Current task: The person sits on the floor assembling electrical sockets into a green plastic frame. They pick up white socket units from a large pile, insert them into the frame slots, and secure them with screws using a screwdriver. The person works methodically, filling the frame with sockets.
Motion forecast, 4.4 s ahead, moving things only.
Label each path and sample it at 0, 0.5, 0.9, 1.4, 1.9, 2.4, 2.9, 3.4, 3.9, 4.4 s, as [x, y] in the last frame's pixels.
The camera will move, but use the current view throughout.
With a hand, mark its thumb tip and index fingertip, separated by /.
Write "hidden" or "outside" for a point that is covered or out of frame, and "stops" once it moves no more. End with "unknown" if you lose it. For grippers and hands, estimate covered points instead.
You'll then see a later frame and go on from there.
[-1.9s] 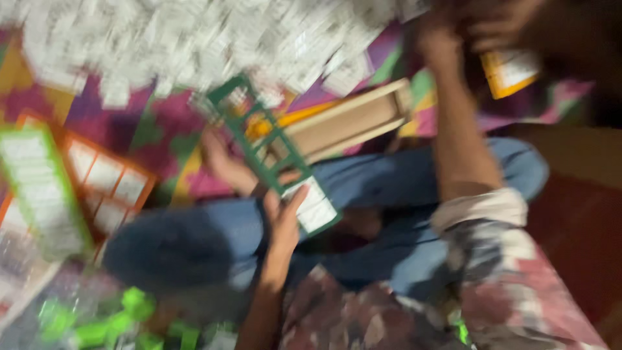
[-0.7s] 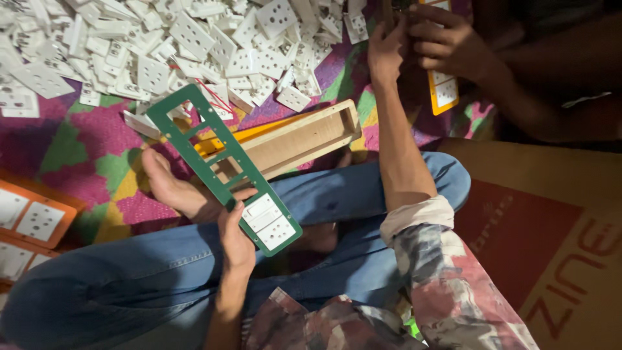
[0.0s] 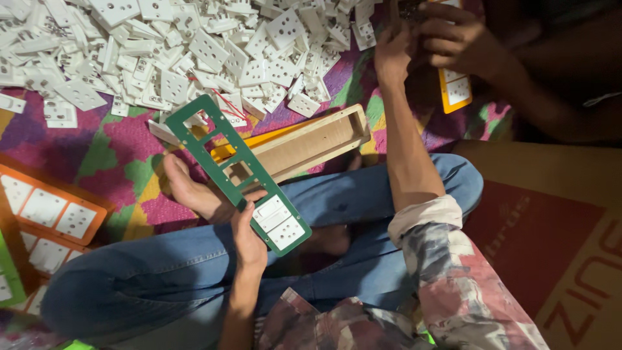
green plastic frame with white sockets: [238, 175] [240, 175] [242, 170] [251, 169] [244, 172] [235, 161] [240, 161] [242, 167] [238, 164] [250, 160]
left hand: [247, 205]/[262, 195] [257, 206]/[264, 196] [274, 207]/[268, 192] [280, 196]/[273, 182] [281, 199]/[273, 185] [282, 205]/[275, 190] [283, 206]/[277, 192] [282, 208]/[277, 195] [279, 204]/[275, 193] [285, 208]/[278, 195]
right hand: [388, 30]/[397, 23] [402, 25]/[406, 22] [370, 47]/[371, 38] [295, 191]/[294, 184] [291, 195]/[289, 188] [291, 202]/[290, 196] [295, 205]/[293, 199] [294, 206]/[292, 200] [291, 206]/[289, 197] [296, 197]/[299, 187]

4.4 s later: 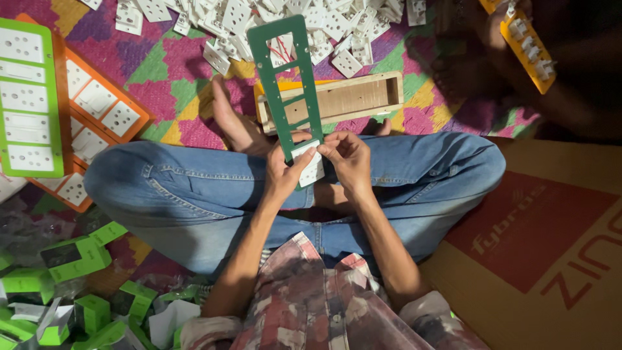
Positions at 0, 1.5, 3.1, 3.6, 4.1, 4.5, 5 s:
green plastic frame with white sockets: [290, 100] [314, 96] [289, 59] [292, 63] [288, 85] [298, 97] [304, 95]
left hand: [312, 151]/[307, 138] [343, 176]/[319, 125] [282, 127]/[274, 104] [283, 125]/[283, 108] [276, 126]/[286, 106] [290, 135]/[288, 120] [293, 140]/[290, 126]
right hand: [321, 148]/[327, 140] [326, 146]/[333, 120] unknown

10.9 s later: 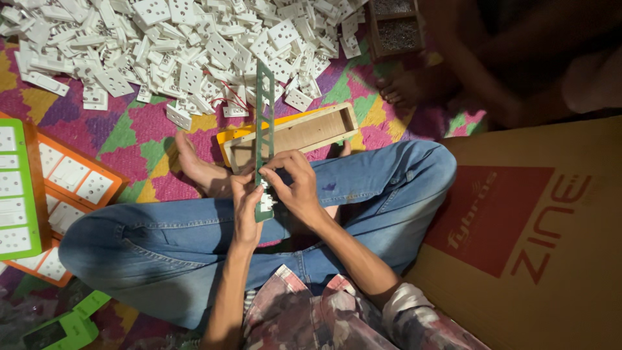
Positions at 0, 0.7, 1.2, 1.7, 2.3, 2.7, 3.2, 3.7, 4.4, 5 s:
green plastic frame with white sockets: [264, 139] [277, 140] [270, 139] [270, 139] [270, 138] [272, 140] [280, 137] [269, 143] stops
left hand: [259, 188]/[254, 177] [265, 191]/[263, 176] [253, 188]/[254, 175] [252, 189]/[254, 175] [253, 189]/[254, 173] [257, 190]/[257, 171] [267, 186]/[267, 167] [261, 184]/[262, 164] stops
right hand: [263, 171]/[269, 166] [267, 167]/[275, 166] [263, 175]/[267, 168] [261, 175]/[266, 168] [262, 175]/[268, 166] [264, 173]/[269, 168] [269, 161]/[278, 159] [270, 165]/[272, 151] [267, 167]/[263, 165] [258, 181]/[261, 166]

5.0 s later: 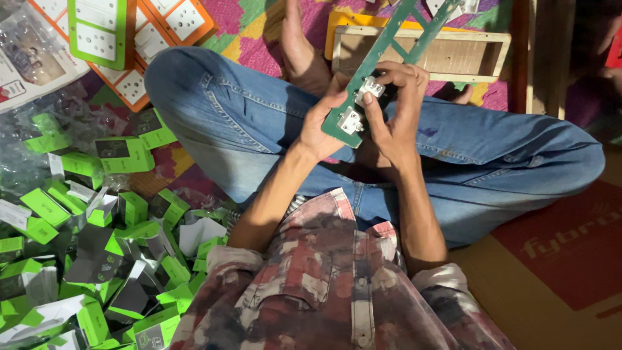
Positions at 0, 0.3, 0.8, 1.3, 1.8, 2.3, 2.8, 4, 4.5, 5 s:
green plastic frame with white sockets: [394, 53] [392, 56] [400, 52] [402, 57] [409, 56] [407, 57] [404, 56] [408, 65] [414, 60] [423, 55]
left hand: [341, 93]/[360, 78] [338, 96]/[352, 78] [336, 100]/[347, 81] [333, 107]/[342, 95] [334, 108]/[345, 96] [336, 109]/[344, 98] [353, 122]/[352, 104] [360, 138]/[364, 111] [365, 138]/[367, 110] [373, 137]/[373, 110]
right hand: [364, 95]/[378, 78] [362, 97]/[377, 77] [364, 102]/[381, 81] [360, 111]/[373, 91] [359, 111]/[376, 92] [366, 110]/[384, 92] [378, 96]/[387, 89] [380, 113]/[388, 101] [385, 112]/[398, 100] [389, 115]/[407, 101]

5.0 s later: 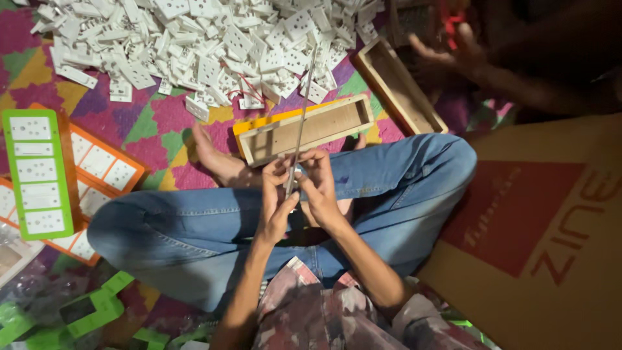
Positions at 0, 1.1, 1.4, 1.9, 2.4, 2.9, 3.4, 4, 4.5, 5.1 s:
green plastic frame with white sockets: [301, 128] [304, 148] [305, 145] [311, 135] [326, 132] [310, 149] [296, 151] [290, 151] [285, 150] [288, 168]
left hand: [295, 196]/[288, 177] [301, 192]/[294, 175] [301, 196]/[294, 176] [302, 195]/[294, 178] [303, 190]/[276, 150] [289, 190]/[263, 153] [292, 191]/[258, 157] [286, 184]/[252, 156] [286, 190]/[252, 165] [291, 199]/[255, 175]
right hand: [296, 177]/[303, 163] [301, 170]/[312, 156] [303, 171]/[308, 167] [307, 170]/[311, 167] [318, 158]/[323, 144] [308, 167]/[307, 157] [337, 155]/[334, 150] [308, 151]/[309, 147] [299, 164]/[300, 160] [317, 139]/[319, 132]

